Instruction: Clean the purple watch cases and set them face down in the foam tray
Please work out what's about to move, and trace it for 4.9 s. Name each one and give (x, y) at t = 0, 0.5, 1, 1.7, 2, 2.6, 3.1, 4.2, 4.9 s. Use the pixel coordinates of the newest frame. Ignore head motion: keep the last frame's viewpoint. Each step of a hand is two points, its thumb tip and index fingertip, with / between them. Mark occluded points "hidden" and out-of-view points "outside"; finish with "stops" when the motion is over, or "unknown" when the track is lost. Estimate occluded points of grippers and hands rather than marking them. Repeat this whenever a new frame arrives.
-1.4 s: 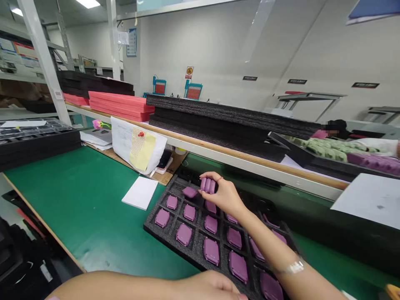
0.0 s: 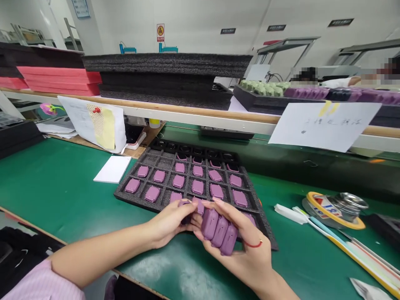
purple watch case: (229, 239) (219, 239) (219, 238) (218, 239) (216, 238) (215, 235) (210, 234) (218, 237) (215, 240)
purple watch case: (219, 232) (210, 235) (211, 235) (209, 235) (208, 230) (207, 232) (202, 231) (210, 234) (207, 234)
purple watch case: (209, 224) (202, 231) (203, 231) (201, 231) (200, 226) (199, 228) (193, 229) (202, 230) (199, 227)
purple watch case: (198, 207) (193, 230) (193, 226) (192, 227) (191, 223) (190, 224) (184, 227) (191, 227) (190, 224)
left hand: (204, 198)/(199, 215) (200, 208)/(205, 201) (218, 265)/(221, 237) (217, 276)/(220, 239) (217, 247)/(216, 228) (216, 266)/(218, 228) (216, 258)/(212, 223) (219, 260)/(216, 227) (210, 240)/(208, 219)
right hand: (204, 227)/(214, 198) (190, 236)/(203, 195) (192, 247)/(206, 194) (189, 245)/(205, 193) (193, 237)/(204, 193) (190, 235)/(205, 190) (220, 228)/(211, 188) (189, 243)/(200, 199) (190, 236)/(203, 194)

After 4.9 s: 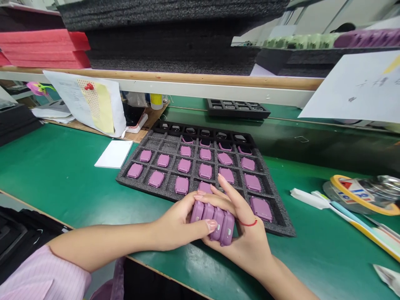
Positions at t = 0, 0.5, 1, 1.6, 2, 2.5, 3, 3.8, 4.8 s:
purple watch case: (227, 228) (219, 226) (222, 231) (226, 225) (212, 208) (210, 211) (210, 210) (212, 214) (212, 208)
purple watch case: (217, 223) (209, 221) (212, 229) (216, 218) (201, 209) stops
purple watch case: (208, 215) (200, 217) (201, 227) (206, 213) (191, 208) stops
purple watch case: (198, 212) (191, 213) (191, 226) (197, 209) (184, 203) (181, 206) stops
left hand: (221, 229)/(218, 205) (233, 250)/(222, 205) (219, 245)/(223, 213) (232, 252)/(219, 195) (208, 199)/(220, 206) (197, 195)/(223, 211) (197, 194)/(221, 208) (198, 198)/(222, 209) (201, 198)/(218, 202)
right hand: (197, 223)/(215, 179) (195, 229)/(213, 186) (232, 196)/(203, 180) (197, 223)/(218, 174) (210, 217)/(219, 217) (208, 225)/(216, 190) (213, 221)/(210, 210) (251, 203)/(258, 194) (219, 221)/(214, 222)

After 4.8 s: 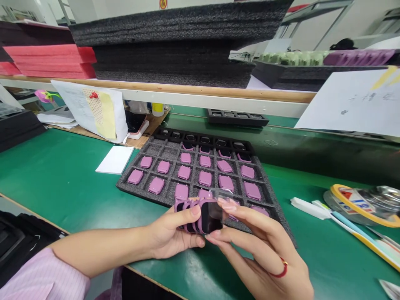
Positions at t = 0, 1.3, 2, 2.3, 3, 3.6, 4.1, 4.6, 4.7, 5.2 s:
purple watch case: (211, 217) (213, 226) (209, 225) (211, 175) (166, 154) stops
purple watch case: (198, 218) (199, 226) (193, 226) (201, 224) (186, 205) (192, 211) (193, 213) (191, 209) (190, 214) (193, 210)
purple watch case: (188, 217) (190, 224) (186, 224) (190, 214) (177, 207) (179, 212) (180, 213) (177, 211) (179, 209) (176, 208)
purple watch case: (180, 213) (182, 217) (181, 216) (182, 210) (172, 211) (172, 213) (173, 213) (171, 207) (172, 204) (170, 201)
left hand: (200, 207)/(217, 210) (201, 216)/(215, 213) (198, 204)/(221, 228) (205, 213)/(215, 215) (185, 181)/(196, 202) (188, 183)/(206, 204) (186, 184)/(209, 207) (187, 185)/(198, 207) (188, 189)/(196, 210) (187, 183)/(199, 204)
right hand: (218, 230)/(213, 232) (241, 257)/(214, 243) (203, 234)/(210, 204) (202, 181)/(203, 168) (177, 191)/(183, 186) (232, 178)/(233, 192) (230, 211)/(217, 204) unknown

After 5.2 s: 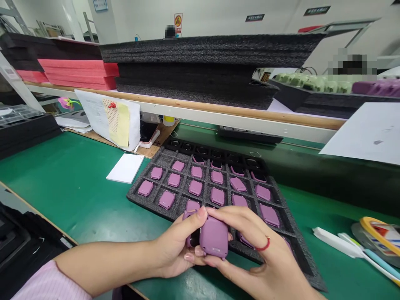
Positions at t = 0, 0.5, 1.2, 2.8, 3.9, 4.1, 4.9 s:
purple watch case: (214, 238) (167, 157) (161, 160) stops
purple watch case: (194, 232) (204, 233) (208, 227) (210, 232) (184, 155) stops
purple watch case: (188, 223) (187, 229) (189, 232) (191, 233) (197, 239) (204, 235) (211, 225)
left hand: (209, 207)/(218, 230) (210, 217)/(215, 234) (200, 199)/(209, 226) (200, 202)/(218, 233) (206, 194)/(210, 243) (207, 194)/(222, 243) (207, 195)/(224, 224)
right hand: (210, 244)/(211, 212) (161, 159)/(163, 154) (204, 236)/(211, 238) unknown

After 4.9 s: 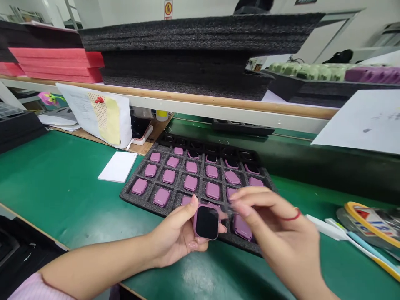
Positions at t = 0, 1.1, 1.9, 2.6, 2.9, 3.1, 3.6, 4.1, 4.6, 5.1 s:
purple watch case: (207, 223) (207, 223) (203, 164) (161, 147) stops
stack of purple watch cases: hidden hidden hidden (191, 153) (192, 151) (209, 152) (229, 157) (248, 160) (230, 174) (222, 224)
left hand: (202, 192)/(220, 220) (203, 198)/(221, 225) (209, 200)/(207, 226) (219, 212)/(212, 237) (217, 211)/(211, 237) (219, 212)/(213, 239) (226, 222)/(215, 245) (226, 228)/(214, 243) (212, 205)/(216, 223) (206, 203)/(224, 219)

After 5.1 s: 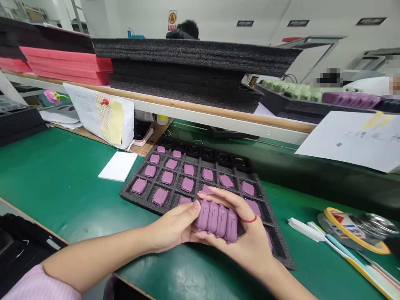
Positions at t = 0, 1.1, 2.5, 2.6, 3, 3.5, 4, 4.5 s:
stack of purple watch cases: (216, 220) (214, 225) (206, 235) (205, 235) (212, 228) (214, 227) (218, 227) (215, 227)
left hand: (203, 200)/(217, 217) (230, 260)/(224, 220) (222, 252)/(230, 227) (222, 249)/(229, 227) (219, 266)/(213, 188) (227, 251)/(227, 220) (222, 257)/(226, 218) (216, 224)/(217, 212)
right hand: (196, 229)/(209, 188) (196, 231)/(214, 184) (227, 205)/(198, 188) (222, 219)/(195, 191) (192, 237)/(218, 180) (198, 235)/(220, 183) (199, 234)/(223, 180) (198, 231)/(221, 181)

